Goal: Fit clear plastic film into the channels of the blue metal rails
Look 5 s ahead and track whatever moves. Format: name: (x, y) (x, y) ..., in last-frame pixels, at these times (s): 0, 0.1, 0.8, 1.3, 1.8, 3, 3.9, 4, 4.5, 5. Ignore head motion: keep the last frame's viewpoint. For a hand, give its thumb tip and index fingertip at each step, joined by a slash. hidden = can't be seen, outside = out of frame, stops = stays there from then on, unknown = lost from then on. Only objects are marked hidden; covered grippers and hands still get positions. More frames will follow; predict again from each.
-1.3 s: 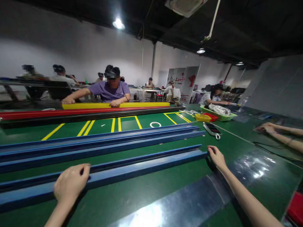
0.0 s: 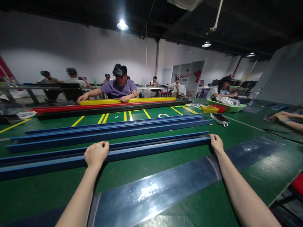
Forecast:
blue metal channel rail: (133, 148) (133, 147) (133, 149) (121, 152) (106, 155) (95, 157) stops
clear plastic film sheet: (163, 188) (163, 188) (163, 188) (163, 188) (163, 188) (157, 189) (155, 170) (155, 162) (154, 153) (142, 151)
left hand: (106, 142)/(107, 148) (106, 142)/(106, 147) (105, 143)/(104, 149) (131, 140)/(131, 143) (138, 145)/(137, 141) (140, 147)/(140, 139) (137, 172)/(133, 172) (131, 166)/(129, 168) (107, 151)/(106, 156) (101, 140)/(100, 143)
right hand: (211, 135)/(208, 135) (211, 135)/(207, 135) (209, 136)/(208, 136) (196, 137)/(194, 138) (184, 140)/(182, 140) (171, 173)/(172, 169) (172, 152)/(171, 154) (172, 147)/(172, 147) (179, 140)/(177, 140) (171, 149)/(169, 146)

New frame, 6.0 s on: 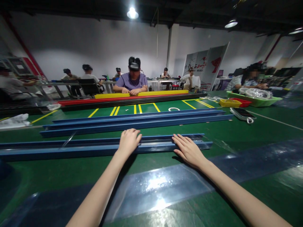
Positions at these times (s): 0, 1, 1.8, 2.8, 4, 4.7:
left hand: (141, 135)/(141, 134) (163, 146)/(161, 137) (168, 151)/(168, 142) (164, 152)/(167, 143) (163, 152)/(167, 143) (168, 154)/(170, 144)
right hand: (174, 150)/(171, 139) (175, 149)/(172, 138) (178, 147)/(174, 141) stops

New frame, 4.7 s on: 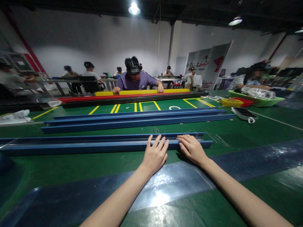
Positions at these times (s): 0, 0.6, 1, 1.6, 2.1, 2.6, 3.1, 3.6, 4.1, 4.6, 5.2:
left hand: (167, 152)/(170, 142) (166, 151)/(168, 142) (165, 150)/(167, 142) (161, 148)/(163, 142) (165, 151)/(168, 142) (161, 149)/(163, 139) (161, 149)/(163, 142) (164, 151)/(168, 142) (163, 150)/(166, 140) (162, 148)/(163, 141) (164, 150)/(168, 143)
right hand: (180, 144)/(176, 140) (182, 140)/(179, 140) (182, 141)/(179, 141) (181, 142)/(177, 139) (179, 144)/(175, 141) (181, 142)/(177, 142) (181, 142)/(177, 140) (179, 145)/(175, 143) (183, 140)/(181, 143) (180, 143)/(177, 141) (184, 139)/(182, 141)

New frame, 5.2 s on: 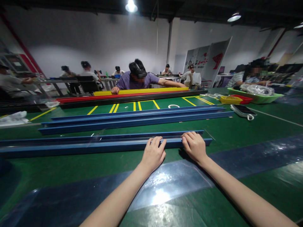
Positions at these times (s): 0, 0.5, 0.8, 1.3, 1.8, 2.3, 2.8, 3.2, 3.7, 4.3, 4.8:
left hand: (163, 149)/(167, 141) (164, 149)/(167, 141) (163, 149)/(167, 141) (161, 146)/(162, 139) (161, 148)/(164, 140) (159, 146)/(160, 139) (161, 147)/(163, 140) (163, 148)/(166, 140) (162, 147)/(163, 139) (162, 147)/(160, 141) (130, 130)/(123, 131)
right hand: (183, 138)/(181, 140) (182, 138)/(181, 141) (181, 139)/(179, 141) (178, 143)/(174, 142) (178, 143)/(174, 140) (177, 145)/(173, 141) (178, 143)/(174, 140) (181, 139)/(179, 140) stops

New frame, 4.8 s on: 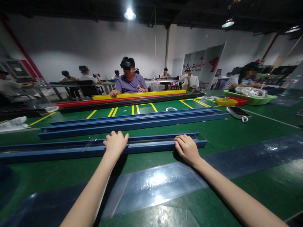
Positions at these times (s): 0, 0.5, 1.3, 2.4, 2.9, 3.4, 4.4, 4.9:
left hand: (127, 133)/(121, 135) (109, 134)/(98, 139) (93, 139)/(81, 142) (161, 153)/(164, 144) (162, 154)/(164, 145) (171, 146)/(165, 143) (172, 148)/(169, 142) (170, 146)/(168, 142)
right hand: (176, 142)/(174, 143) (176, 143)/(173, 143) (173, 148)/(168, 146) (174, 145)/(171, 145) (192, 131)/(188, 131) (203, 134)/(201, 137) (199, 136)/(205, 141) (198, 136)/(201, 140)

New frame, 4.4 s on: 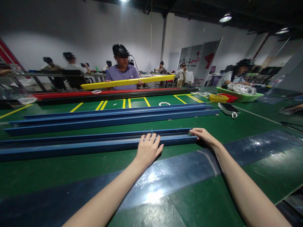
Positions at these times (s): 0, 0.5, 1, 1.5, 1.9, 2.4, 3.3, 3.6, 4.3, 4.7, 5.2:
left hand: (162, 144)/(160, 137) (160, 141)/(159, 138) (159, 141)/(160, 136) (158, 139)/(158, 137) (158, 140)/(156, 141) (157, 142)/(155, 141) (157, 143)/(153, 144) (157, 143)/(153, 143) (157, 142)/(152, 145) (157, 142)/(152, 143) (153, 144)/(146, 144)

